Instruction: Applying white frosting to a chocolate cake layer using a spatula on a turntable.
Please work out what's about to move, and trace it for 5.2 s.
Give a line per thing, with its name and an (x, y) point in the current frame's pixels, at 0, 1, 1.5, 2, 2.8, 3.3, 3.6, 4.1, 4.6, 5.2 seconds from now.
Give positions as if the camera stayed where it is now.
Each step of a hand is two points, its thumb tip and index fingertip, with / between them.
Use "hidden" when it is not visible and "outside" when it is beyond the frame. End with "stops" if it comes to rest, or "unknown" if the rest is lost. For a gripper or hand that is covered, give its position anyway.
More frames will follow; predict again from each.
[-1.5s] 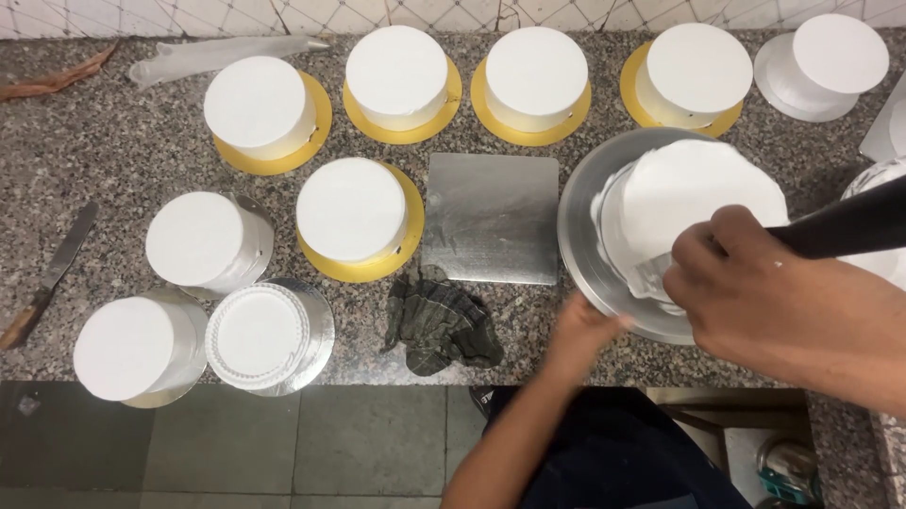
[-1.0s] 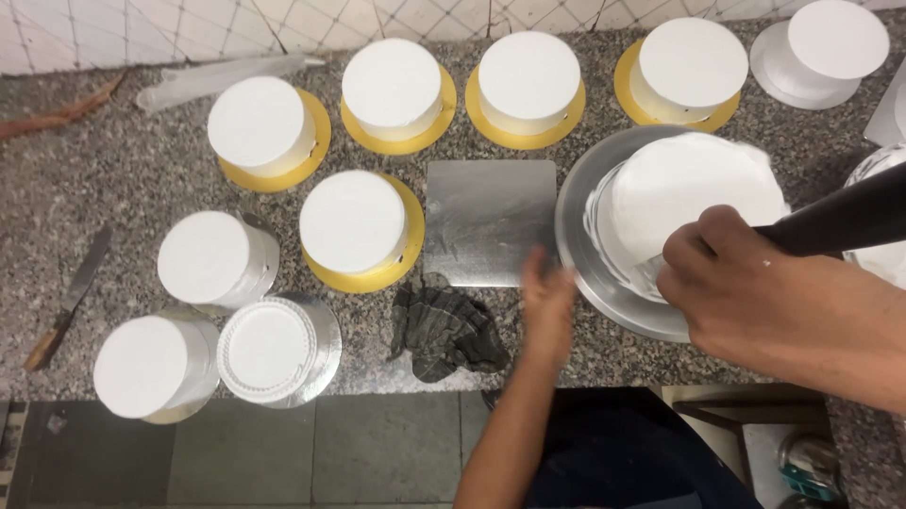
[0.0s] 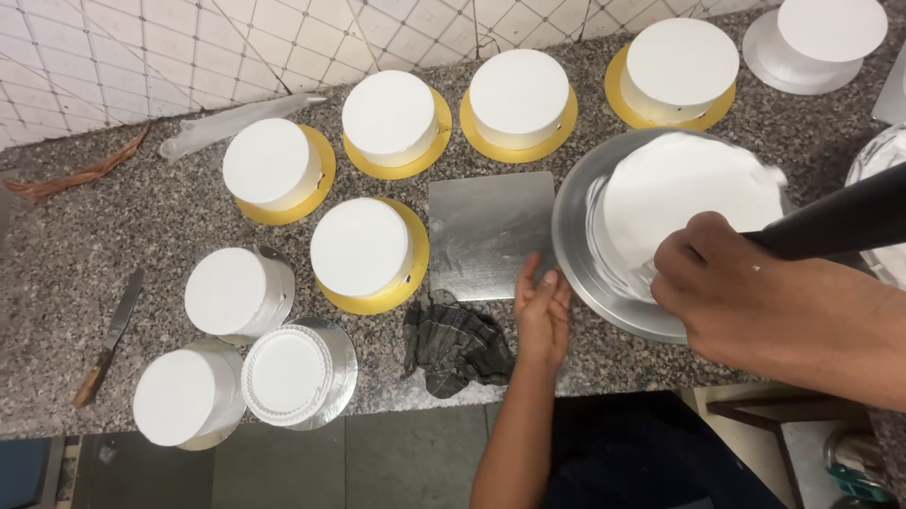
icing spatula with black handle: (772, 243) (841, 308) (895, 332) (793, 382) (735, 331) (735, 328) (734, 330) (732, 333) (729, 335) (818, 357)
metal turntable with white frosted cake: (665, 233) (663, 234) (632, 221) (623, 208) (609, 214) (614, 211) (614, 213) (619, 215) (613, 214) (610, 218)
left hand: (579, 282)/(555, 258) (523, 231)/(537, 226) (536, 154)/(547, 159) (524, 175)/(534, 179) (556, 296)/(545, 283) (610, 342)/(598, 328) (569, 308)/(554, 311) (601, 325)/(576, 300) (559, 282)/(538, 275) (576, 321)/(556, 288)
right hand: (757, 295)/(775, 274) (820, 366)/(818, 353) (868, 362)/(903, 338) (799, 398)/(787, 379) (736, 352)/(748, 316) (739, 353)/(750, 316) (736, 354)/(748, 316) (735, 357)/(747, 320) (731, 357)/(742, 320) (821, 351)/(852, 321)

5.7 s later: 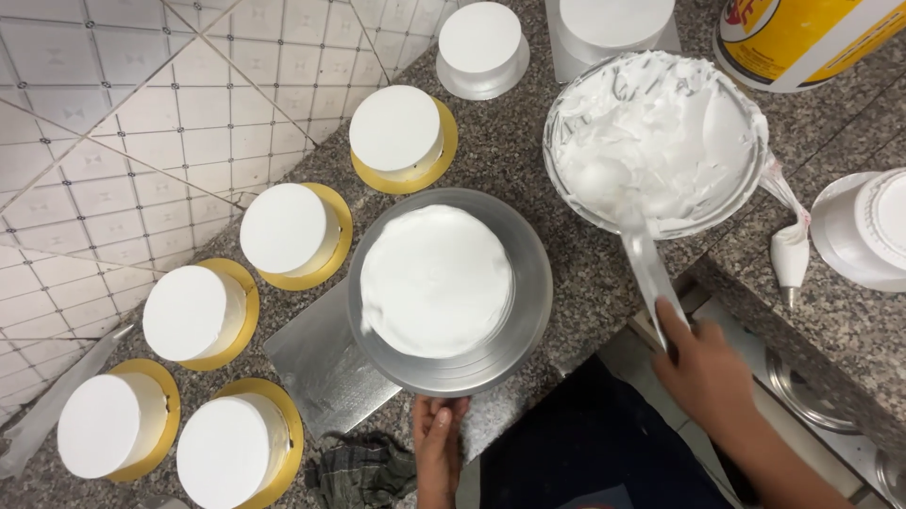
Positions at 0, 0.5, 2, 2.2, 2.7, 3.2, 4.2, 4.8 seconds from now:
icing spatula with black handle: (660, 297) (702, 269) (582, 345) (579, 347) (601, 336) (702, 352) (434, 350) (442, 339)
metal turntable with white frosted cake: (449, 290) (446, 292) (452, 287) (451, 285) (450, 290) (462, 283) (466, 292) (466, 298)
left hand: (449, 404)/(436, 377) (364, 383)/(397, 358) (448, 397)/(439, 378) (471, 407)/(474, 386) (487, 410)/(473, 380) (438, 397)/(440, 377) (463, 386)/(477, 376) (469, 391)/(460, 366)
right hand: (659, 359)/(663, 303) (708, 288)/(692, 302) (609, 395)/(590, 336) (609, 399)/(590, 341) (636, 393)/(623, 336) (706, 413)/(717, 369) (450, 395)/(446, 386) (464, 375)/(453, 365)

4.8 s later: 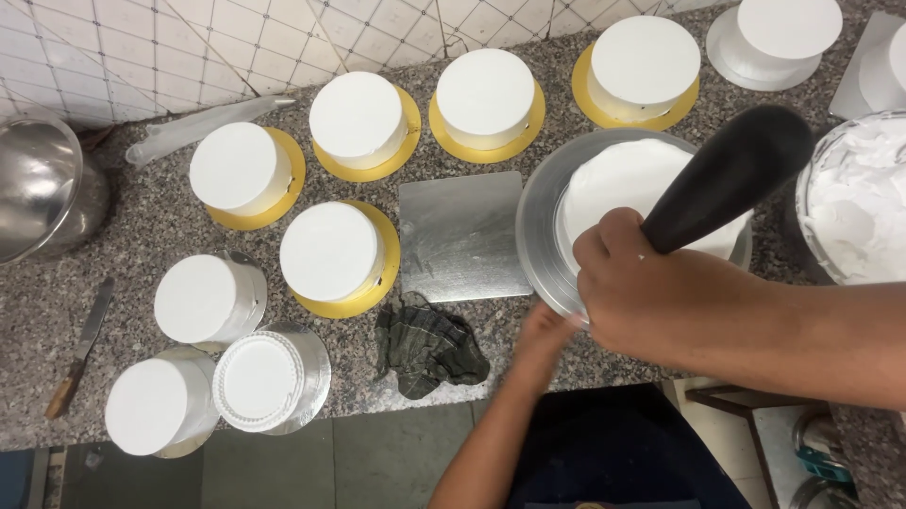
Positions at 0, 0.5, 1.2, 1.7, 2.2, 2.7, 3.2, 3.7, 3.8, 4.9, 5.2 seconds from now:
icing spatula with black handle: (662, 235) (658, 242) (667, 247) (786, 274) outside (881, 357) (767, 326) (723, 288) (735, 284) (727, 286) (719, 285)
metal turntable with white frosted cake: (631, 230) (636, 228) (637, 226) (629, 228) (629, 243) (618, 210) (593, 197) (675, 189) stops
left hand: (575, 314)/(571, 291) (584, 319)/(575, 287) (579, 303)/(572, 275) (505, 249)/(526, 245) (513, 213)/(527, 217) (546, 133)/(551, 144) (506, 171)/(512, 175) (728, 342)/(720, 321) (738, 343)/(732, 317) (729, 352)/(729, 316) (721, 354)/(724, 319)
right hand: (657, 279)/(659, 262) (657, 286)/(654, 262) (669, 301)/(661, 267) (792, 327)/(796, 305) outside (841, 416)/(882, 384) (777, 380)/(769, 353) (738, 337)/(745, 307) (737, 338)/(744, 308) (740, 338)/(741, 305) (737, 338)/(737, 306)

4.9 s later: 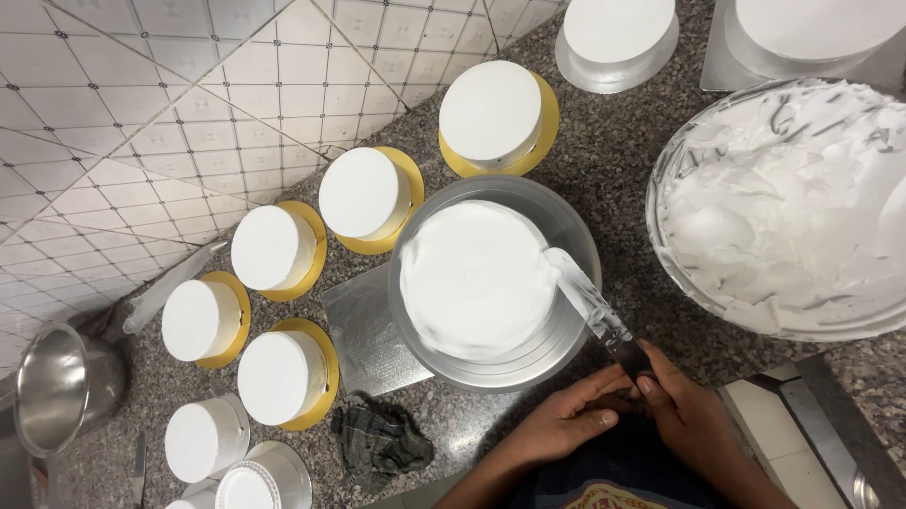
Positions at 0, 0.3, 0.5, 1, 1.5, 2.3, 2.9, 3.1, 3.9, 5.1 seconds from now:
icing spatula with black handle: (613, 332) (607, 333) (606, 333) (605, 341) (743, 360) (719, 369) (663, 408) (599, 396) (564, 401) (553, 404)
metal turntable with white frosted cake: (491, 283) (491, 283) (491, 283) (491, 283) (478, 284) (477, 294) stops
left hand: (614, 416)/(622, 366) (610, 419)/(619, 369) (609, 418)/(617, 370) (604, 424)/(615, 373) (444, 380)/(468, 374) (390, 232)/(409, 236) (390, 301)/(410, 290) (465, 456)/(471, 457) (582, 461)/(601, 448) (550, 479)/(570, 460)
right hand: (643, 383)/(643, 342) (640, 385)/(639, 343) (640, 386)/(638, 345) (635, 389)/(638, 351) (726, 416)/(753, 374) (685, 411)/(731, 379) (661, 470)/(660, 438) (624, 492)/(631, 450) (603, 500)/(600, 445) (592, 484)/(593, 431)

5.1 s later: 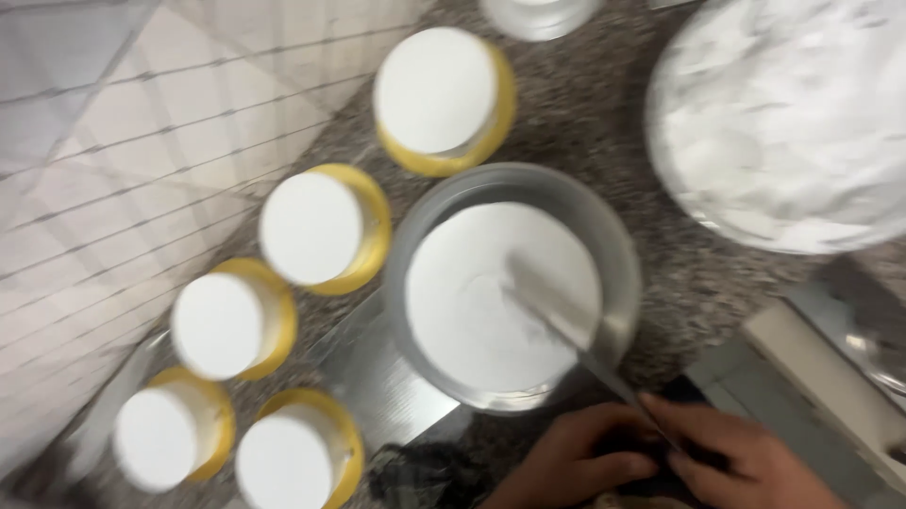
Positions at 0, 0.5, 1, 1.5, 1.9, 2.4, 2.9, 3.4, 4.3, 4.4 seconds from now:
icing spatula with black handle: (609, 376) (766, 362) (787, 324) (627, 393) (622, 395) (613, 404) (612, 411) (605, 425) (703, 325) (682, 333)
metal turntable with white frosted cake: (511, 288) (502, 283) (504, 268) (525, 326) (525, 326) (525, 326) (525, 326) (525, 326) (512, 276) (508, 278)
left hand: (641, 464)/(651, 434) (473, 388)/(490, 391) (382, 230)/(397, 221) (600, 478)/(612, 458) (676, 460)/(694, 437) (665, 471)/(678, 449) (662, 478)/(677, 456) (655, 494)/(669, 468) (394, 242)/(406, 235) (387, 280)/(404, 265)
right hand: (674, 449)/(654, 390) (757, 428)/(784, 373) (784, 391)/(752, 370) (693, 487)/(677, 433) (689, 493)/(666, 437) (688, 497)/(664, 443) (692, 500)/(671, 450) outside/(667, 455) (730, 437)/(735, 373) (715, 441)/(720, 383)

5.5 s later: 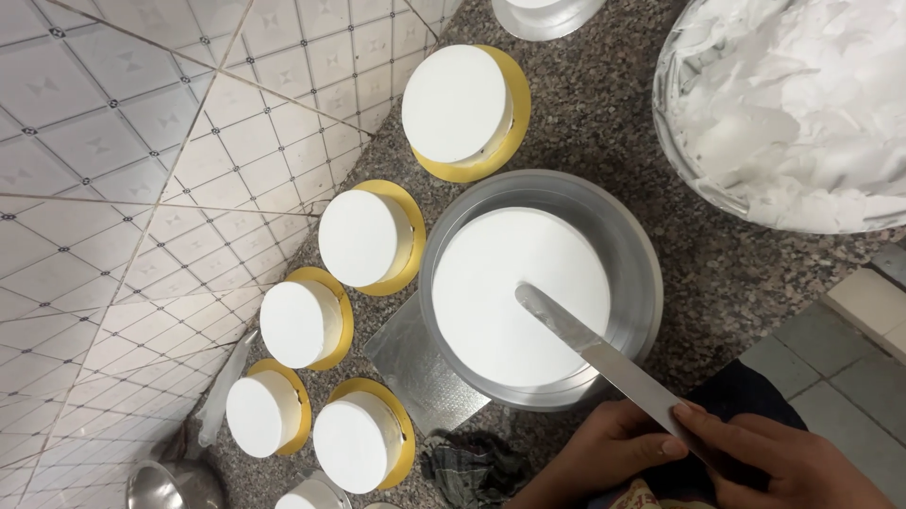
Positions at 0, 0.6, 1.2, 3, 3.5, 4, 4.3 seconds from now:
icing spatula with black handle: (637, 385) (631, 387) (627, 390) hidden (715, 310) (604, 368) (599, 365)
metal turntable with white frosted cake: (538, 291) (538, 291) (538, 291) (531, 248) (512, 269) stops
left hand: (674, 442)/(693, 419) (669, 445)/(686, 428) (663, 446)/(678, 438) (425, 181)/(435, 183) (496, 398)/(505, 394) (572, 450)/(571, 448) (566, 442)/(567, 447)

